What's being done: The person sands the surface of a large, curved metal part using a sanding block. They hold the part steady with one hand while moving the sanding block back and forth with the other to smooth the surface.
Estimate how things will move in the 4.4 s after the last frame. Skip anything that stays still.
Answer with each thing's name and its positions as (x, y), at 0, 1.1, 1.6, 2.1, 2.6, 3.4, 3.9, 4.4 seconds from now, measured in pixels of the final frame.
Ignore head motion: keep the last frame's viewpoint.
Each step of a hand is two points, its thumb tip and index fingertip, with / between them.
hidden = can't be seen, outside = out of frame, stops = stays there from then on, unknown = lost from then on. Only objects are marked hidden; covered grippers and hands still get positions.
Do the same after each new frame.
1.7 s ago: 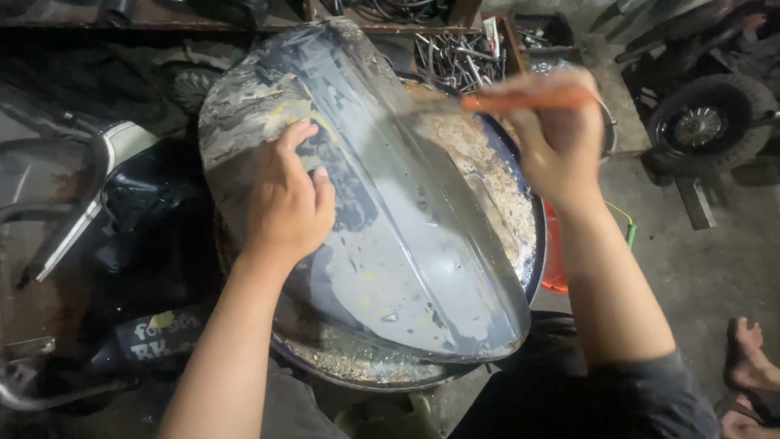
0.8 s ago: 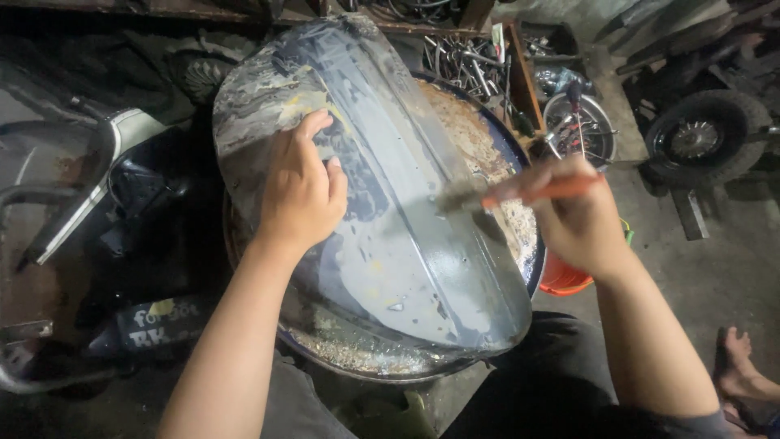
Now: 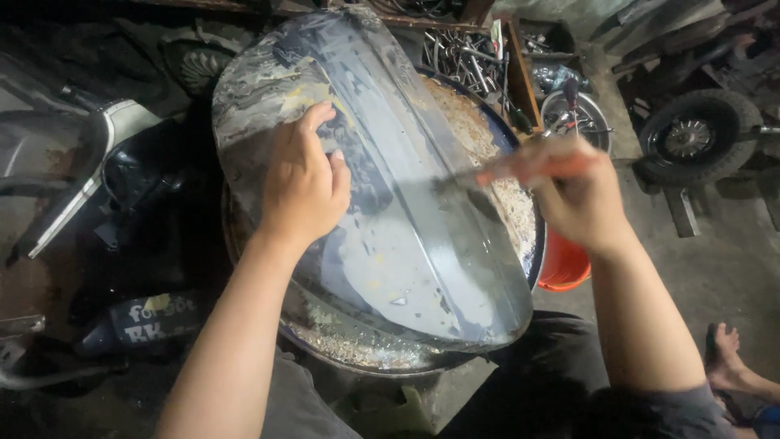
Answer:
orange-handled paintbrush: (512, 173) (505, 192) (572, 276) (460, 83) (550, 244) (506, 169) (562, 256) (529, 179)
right hand: (533, 162)/(524, 177) (509, 203)/(512, 199) (589, 280)/(586, 294) (476, 83)/(477, 73) (565, 247)/(579, 245) (531, 167)/(519, 168) (574, 256)/(575, 257) (519, 177)/(531, 165)

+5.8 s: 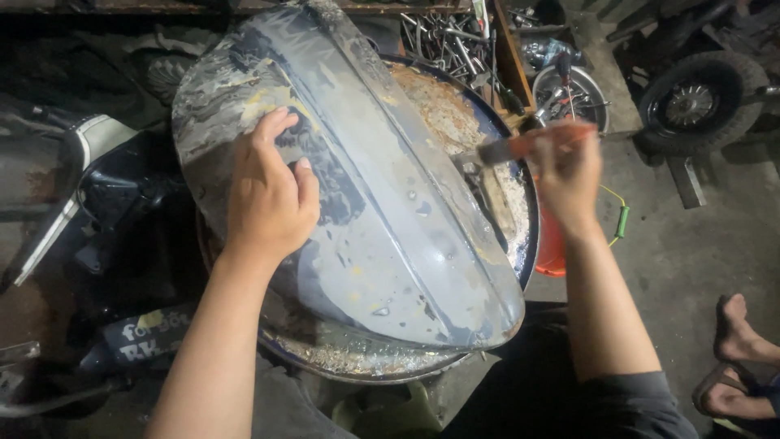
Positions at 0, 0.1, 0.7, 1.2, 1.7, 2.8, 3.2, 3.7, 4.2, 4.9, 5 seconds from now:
orange-handled paintbrush: (524, 145) (551, 132) (401, 20) (398, 62) (557, 303) (496, 162) (592, 319) (455, 112) outside outside outside
left hand: (299, 161)/(283, 108) (297, 159)/(284, 115) (291, 159)/(276, 114) (294, 162)/(279, 114) (295, 165)/(279, 117) (293, 163)/(277, 117) (295, 165)/(277, 116) (290, 166)/(273, 115) (288, 163)/(270, 112) (282, 159)/(259, 110) (282, 160)/(260, 110)
right hand: (537, 137)/(551, 126) (561, 127)/(568, 121) (412, 14)/(406, 11) (398, 50)/(383, 63) (571, 307)/(584, 312) (504, 156)/(505, 155) (604, 321)/(620, 328) (463, 99)/(467, 107) outside outside outside

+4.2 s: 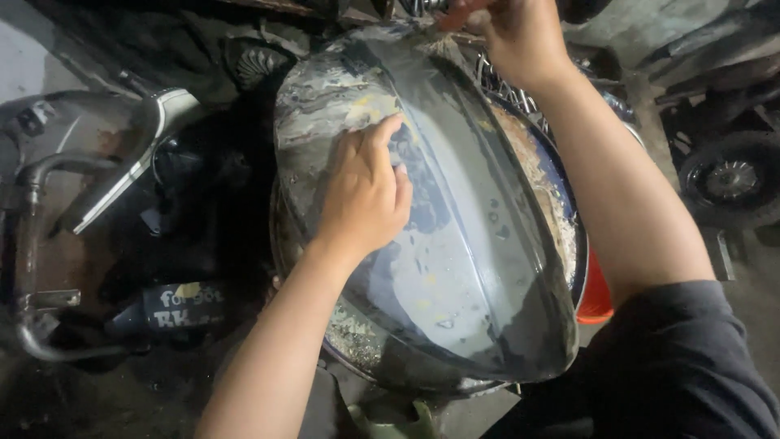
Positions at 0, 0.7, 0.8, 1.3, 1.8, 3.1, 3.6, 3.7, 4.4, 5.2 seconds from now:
orange-handled paintbrush: (453, 19) (446, 17) (423, 8) (489, 135) (478, 97) (577, 221) (561, 241) (561, 243) hidden hidden
left hand: (396, 166)/(397, 118) (394, 162)/(393, 114) (393, 163)/(392, 114) (396, 167)/(383, 116) (397, 166)/(380, 114) (400, 166)/(390, 113) stops
right hand: (473, 11)/(463, 19) (459, 9)/(444, 22) (437, 9)/(417, 10) (506, 131)/(507, 137) (478, 93)/(479, 95) (577, 226)/(601, 229) (560, 256)/(572, 248) (559, 248)/(575, 239) (527, 209)/(533, 204) (528, 214)/(523, 202)

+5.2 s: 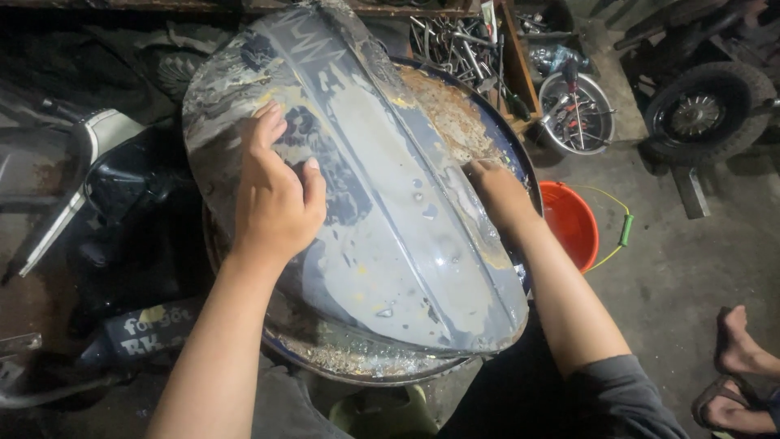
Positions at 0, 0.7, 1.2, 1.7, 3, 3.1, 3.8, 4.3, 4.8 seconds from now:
small gray sanding block: hidden (502, 148) (379, 75) (458, 209) (419, 169) (393, 125) (486, 267) (387, 109) (490, 253)
right hand: (475, 185)/(469, 173) (486, 162)/(491, 145) (396, 112)/(368, 75) (456, 265)/(447, 205) (438, 201)/(415, 162) (407, 148)/(387, 121) (490, 330)/(475, 270) (408, 121)/(382, 114) (488, 259)/(500, 243)

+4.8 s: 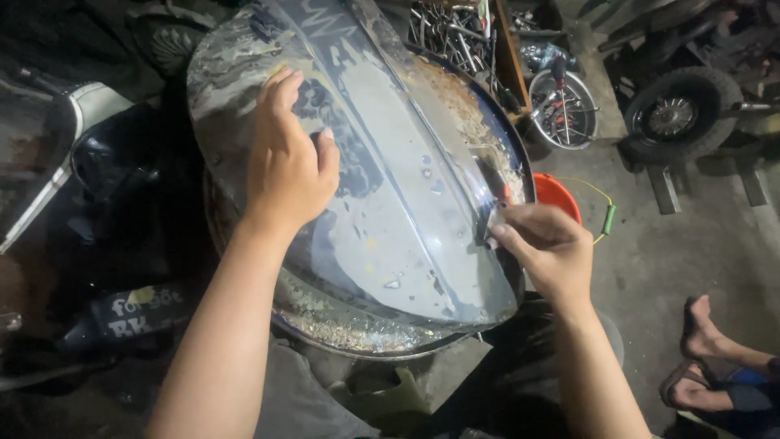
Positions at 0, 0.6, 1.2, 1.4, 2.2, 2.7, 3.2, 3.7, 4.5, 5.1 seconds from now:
small gray sanding block: (496, 226) (434, 123) (466, 178) (419, 102) (419, 99) (417, 96) (406, 79) (479, 198) (472, 190) (399, 70)
right hand: (494, 231)/(506, 216) (431, 121)/(451, 127) (462, 178)/(473, 158) (417, 99)/(438, 82) (408, 90)/(414, 106) (409, 91)/(442, 65) (398, 72)/(430, 48) (478, 199)/(505, 156) (471, 189)/(488, 157) (391, 60)/(430, 40)

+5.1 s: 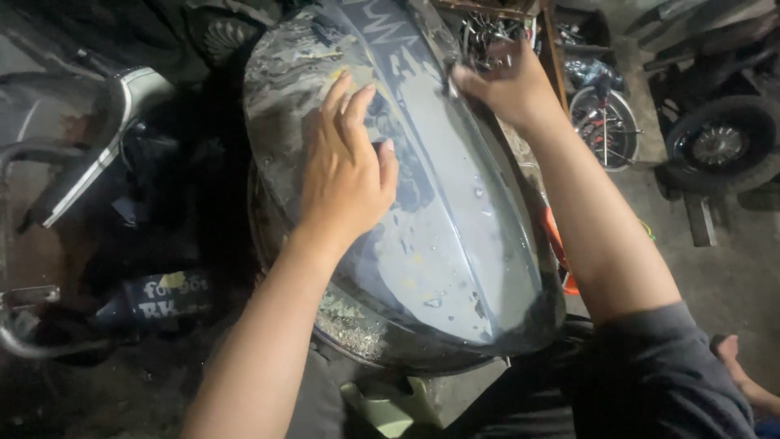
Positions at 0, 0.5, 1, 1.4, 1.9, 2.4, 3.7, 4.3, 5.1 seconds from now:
small gray sanding block: (457, 80) (499, 158) (495, 156) (425, 36) (483, 143) (425, 35) (439, 49) (499, 165) (432, 52)
right hand: (453, 71)/(491, 52) (496, 152)/(516, 125) (493, 151)/(522, 117) (417, 29)/outside (485, 147)/(517, 97) (419, 27)/outside (433, 40)/(473, 22) (501, 167)/(524, 142) (427, 47)/(459, 16)

